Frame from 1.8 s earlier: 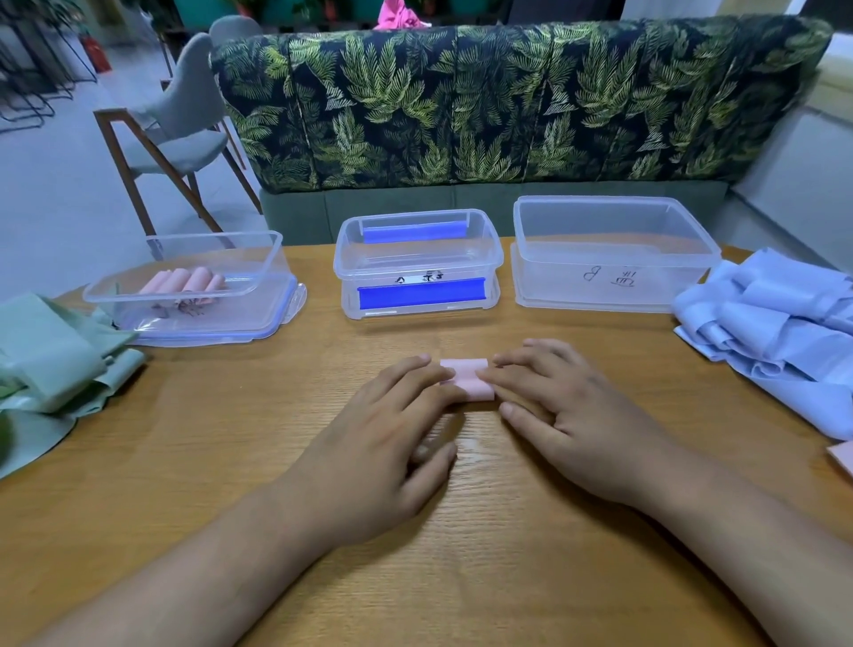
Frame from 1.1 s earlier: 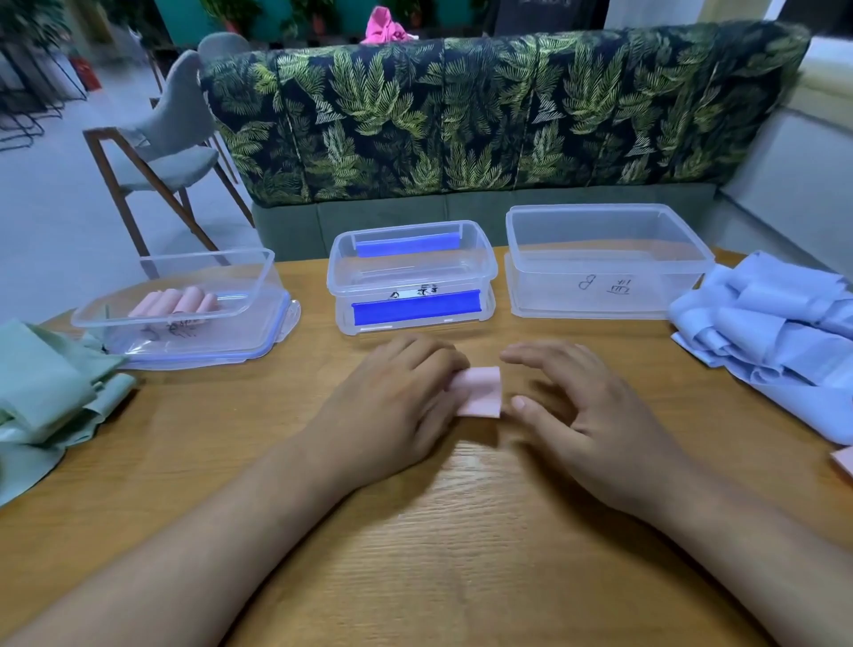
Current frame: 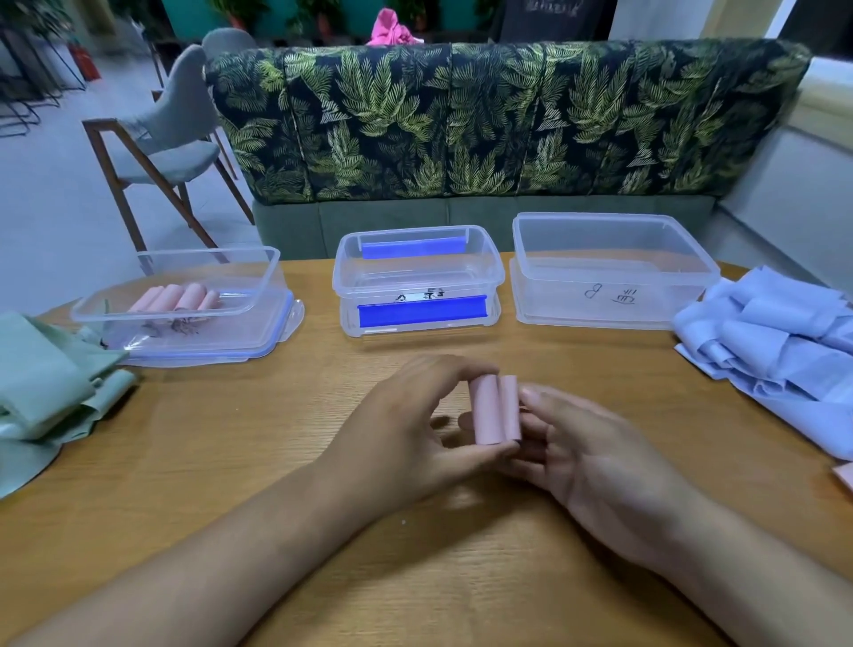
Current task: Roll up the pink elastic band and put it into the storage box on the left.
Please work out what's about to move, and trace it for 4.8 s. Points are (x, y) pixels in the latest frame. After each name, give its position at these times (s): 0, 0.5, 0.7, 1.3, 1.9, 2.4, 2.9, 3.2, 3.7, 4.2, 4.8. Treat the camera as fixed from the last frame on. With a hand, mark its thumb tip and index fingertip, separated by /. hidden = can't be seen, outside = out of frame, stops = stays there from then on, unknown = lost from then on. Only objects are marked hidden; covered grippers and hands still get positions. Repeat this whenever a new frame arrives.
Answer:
rolled pink elastic band: (493, 408) (398, 385) (283, 365) (180, 271) (213, 296) stops
pink elastic band: (845, 476) (845, 476) (845, 476) (845, 476) (845, 476) (845, 476) (845, 476) (845, 476) outside (664, 417) (467, 477)
left hand: (508, 443)/(491, 375) (406, 417)/(388, 344) (280, 388)/(263, 328) (120, 338)/(124, 318) (126, 345)/(122, 316) (117, 340)/(114, 305) (267, 397)/(282, 358) (436, 473)/(449, 432) (511, 494)/(517, 470) (480, 489)/(492, 437) (411, 464)/(437, 436)
right hand: (518, 398)/(482, 396) (390, 386)/(385, 379) (266, 366)/(283, 348) (185, 271)/(183, 265) (213, 286)/(209, 295) (227, 273)/(223, 273) (356, 332)/(356, 364) (578, 426)/(564, 414) outside (589, 488)/(556, 436) (537, 532)/(506, 467)

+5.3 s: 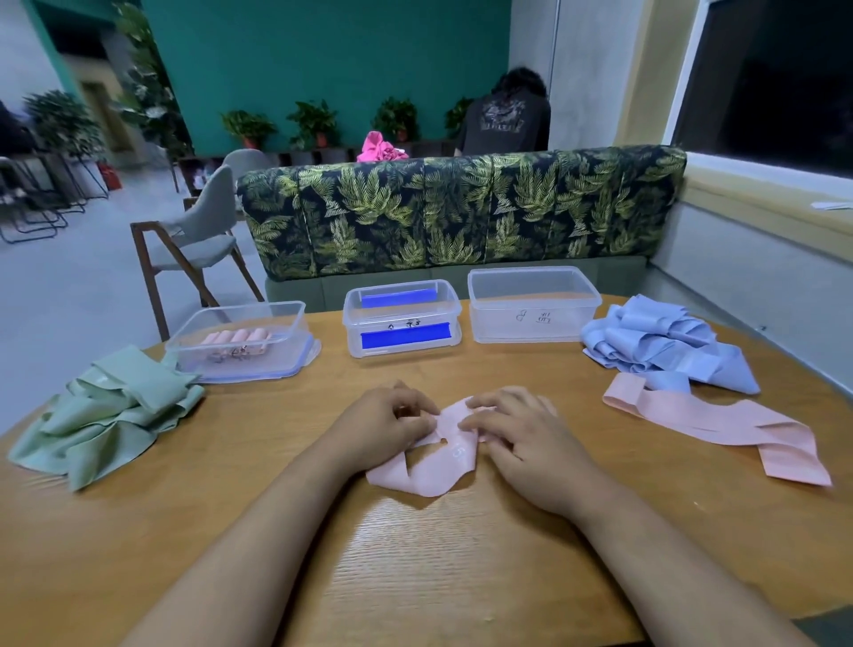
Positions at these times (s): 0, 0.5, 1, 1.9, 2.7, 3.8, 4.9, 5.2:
pink elastic band: (440, 454) (436, 430) (422, 397) (427, 390) (423, 388) (432, 442) (421, 465) (442, 483)
left hand: (433, 422)/(439, 418) (352, 355)/(365, 382) (316, 374)/(336, 384) (320, 367)/(340, 363) (313, 358)/(324, 367) (378, 405)/(367, 452) (376, 526)/(389, 513) (409, 547)/(412, 540)
right hand: (489, 433)/(462, 428) (518, 394)/(508, 400) (532, 383)/(517, 379) (524, 376)/(515, 378) (532, 407)/(522, 384) (517, 379)/(503, 355) (512, 449)/(489, 445) (507, 493)/(492, 490)

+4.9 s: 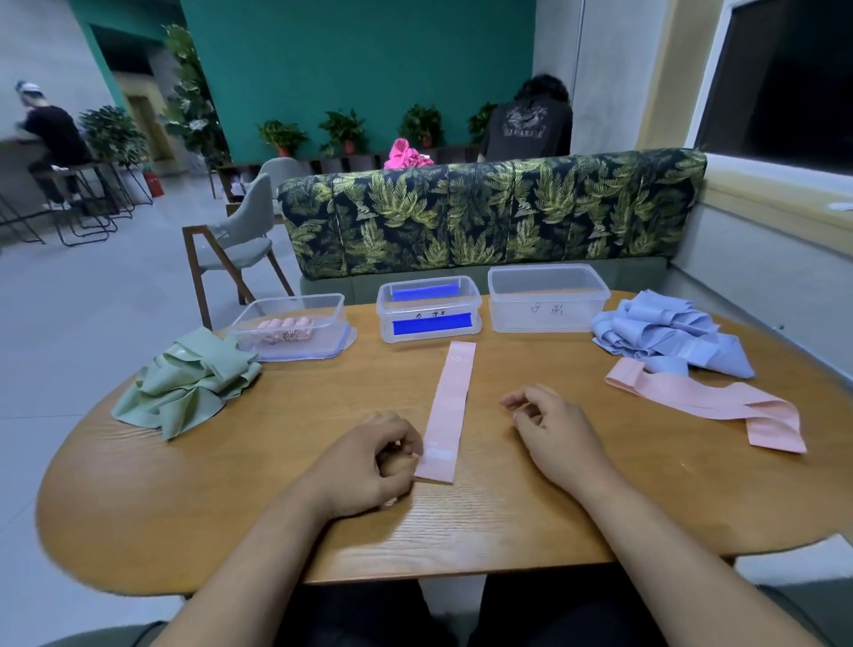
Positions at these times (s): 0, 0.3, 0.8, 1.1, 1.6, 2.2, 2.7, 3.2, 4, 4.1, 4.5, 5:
pink elastic band: (446, 411) (460, 417) (464, 415) (470, 436) (468, 437) (468, 440) (468, 440) (468, 439) (467, 430) (467, 430) (466, 425) (467, 421)
left hand: (407, 471)/(418, 460) (435, 484)/(437, 479) (445, 499)/(452, 467) (469, 527)/(468, 488) (458, 515)/(462, 510) (460, 519)/(467, 512) (462, 521)/(469, 510) (461, 518)/(471, 505) (456, 516)/(470, 486) (455, 514)/(467, 482) (456, 512)/(465, 467) (458, 510)/(462, 458)
right hand: (522, 416)/(502, 411) (516, 450)/(504, 446) (487, 483)/(488, 484) (497, 509)/(495, 505) (495, 504)/(491, 504) (500, 516)/(496, 519) (495, 514)/(491, 516) (501, 508)/(481, 511) (505, 501)/(481, 494) (508, 500)/(483, 494) (501, 489)/(478, 470) (507, 492)/(477, 469)

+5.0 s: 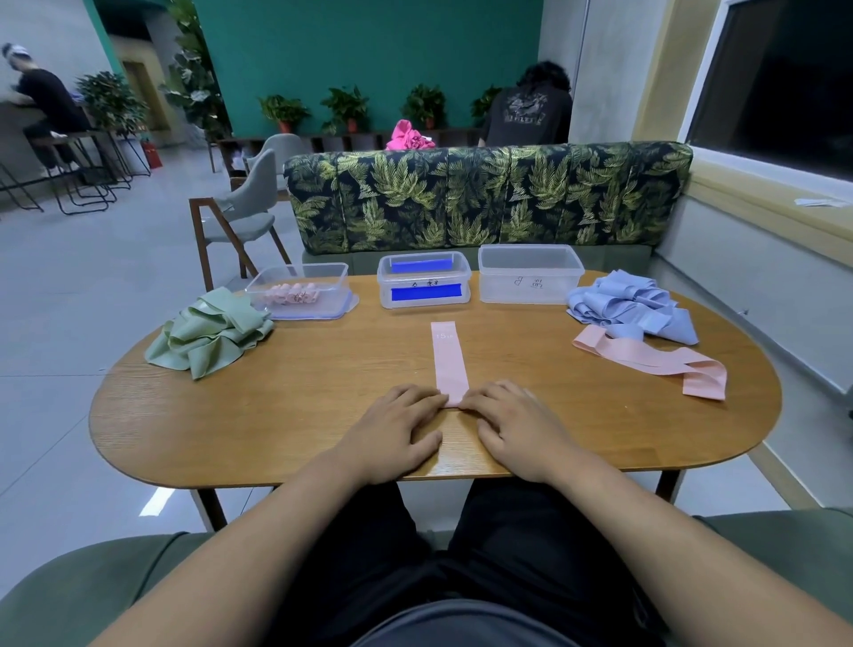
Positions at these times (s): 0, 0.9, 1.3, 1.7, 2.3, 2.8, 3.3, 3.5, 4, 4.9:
pink elastic band: (450, 365) (448, 367) (448, 364) (446, 362) (447, 361) (446, 358) (445, 354) (445, 352) stops
left hand: (440, 433)/(446, 397) (443, 389)/(428, 395) (425, 400)/(441, 393) (443, 401)/(446, 394) (437, 394)/(439, 386) (435, 391)/(438, 375) (430, 391)/(440, 374) (425, 388)/(435, 361) (429, 348)/(434, 339) (441, 347)/(448, 335)
right hand: (480, 420)/(457, 404) (464, 406)/(458, 404) (466, 398)/(453, 398) (458, 388)/(449, 390) (463, 389)/(450, 386) (471, 389)/(460, 383) (470, 388)/(458, 382) (473, 382)/(457, 375) (458, 368)/(453, 362) (456, 362)/(456, 361)

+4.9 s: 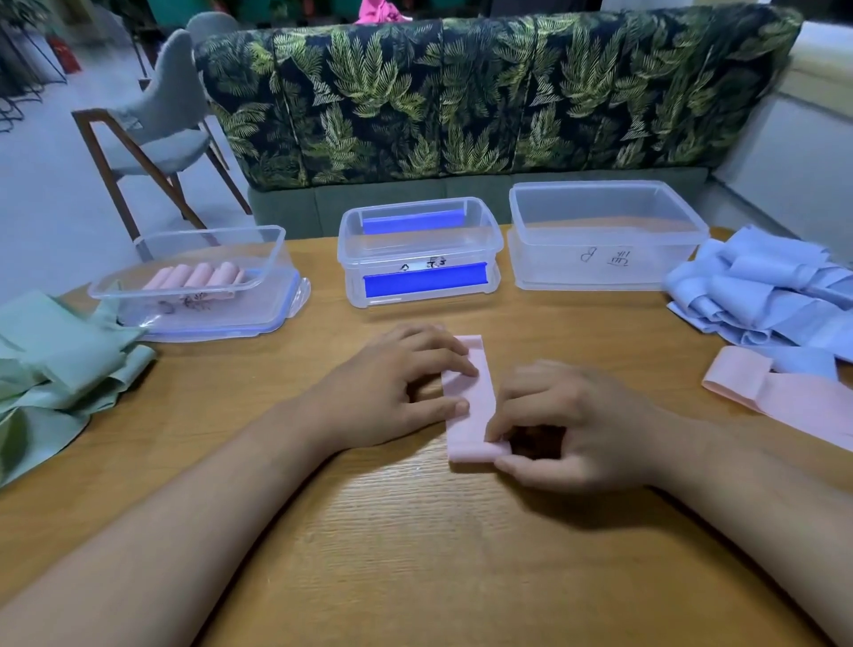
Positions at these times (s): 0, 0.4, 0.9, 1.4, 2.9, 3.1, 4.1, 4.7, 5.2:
pink elastic band: (472, 404) (471, 401) (470, 387) (465, 377) (467, 331) (480, 341) (497, 365) stops
left hand: (463, 404)/(471, 371) (457, 447)/(455, 436) (454, 421)/(441, 421) (440, 400)/(458, 389) (463, 337)/(454, 322) (473, 353)/(467, 332) (519, 403)/(512, 321) (521, 406)/(505, 330) (508, 387)/(507, 326)
right hand: (498, 450)/(496, 442) (496, 431)/(490, 423) (496, 427)/(509, 409) (499, 403)/(498, 390) (513, 364)/(496, 325) (523, 355)/(510, 323) (507, 382)/(470, 370) (526, 370)/(472, 367) (499, 365)/(509, 385)

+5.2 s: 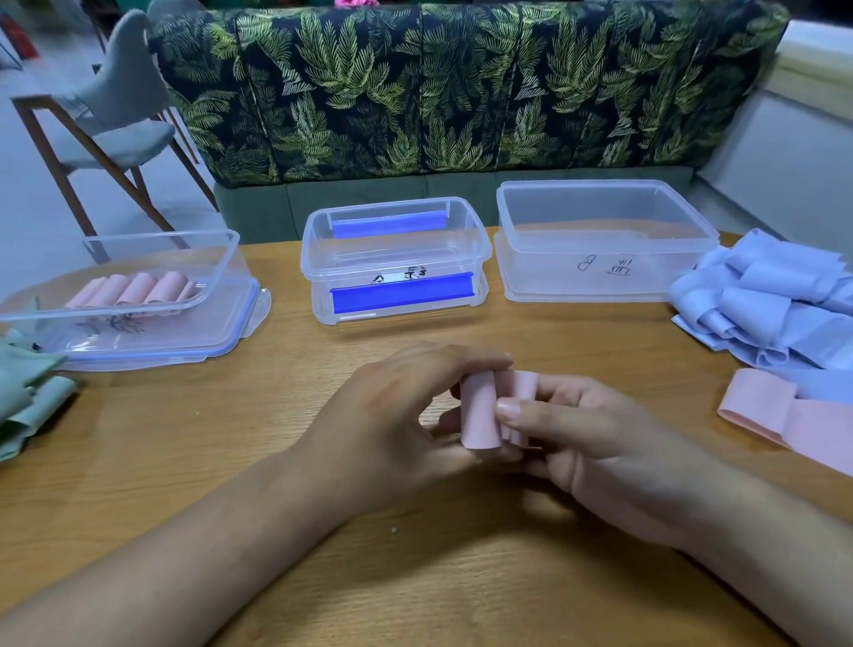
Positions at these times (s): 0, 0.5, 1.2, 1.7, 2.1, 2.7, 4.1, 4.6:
pink elastic band: (493, 410) (515, 390) (482, 388) (414, 356) (149, 387) (65, 348) (161, 266) (174, 291)
left hand: (503, 434)/(500, 357) (511, 445)/(504, 339) (515, 407)/(474, 384) (429, 375)/(415, 350) (185, 398)/(168, 344) (44, 353)/(38, 298) (94, 369)/(77, 303) (102, 372)/(83, 305)
right hand: (491, 411)/(504, 436) (500, 414)/(490, 407) (494, 417)/(484, 385) (426, 383)/(424, 324) (158, 409)/(136, 379) (75, 345)/(76, 335) (180, 265)/(169, 267) (176, 284)/(180, 282)

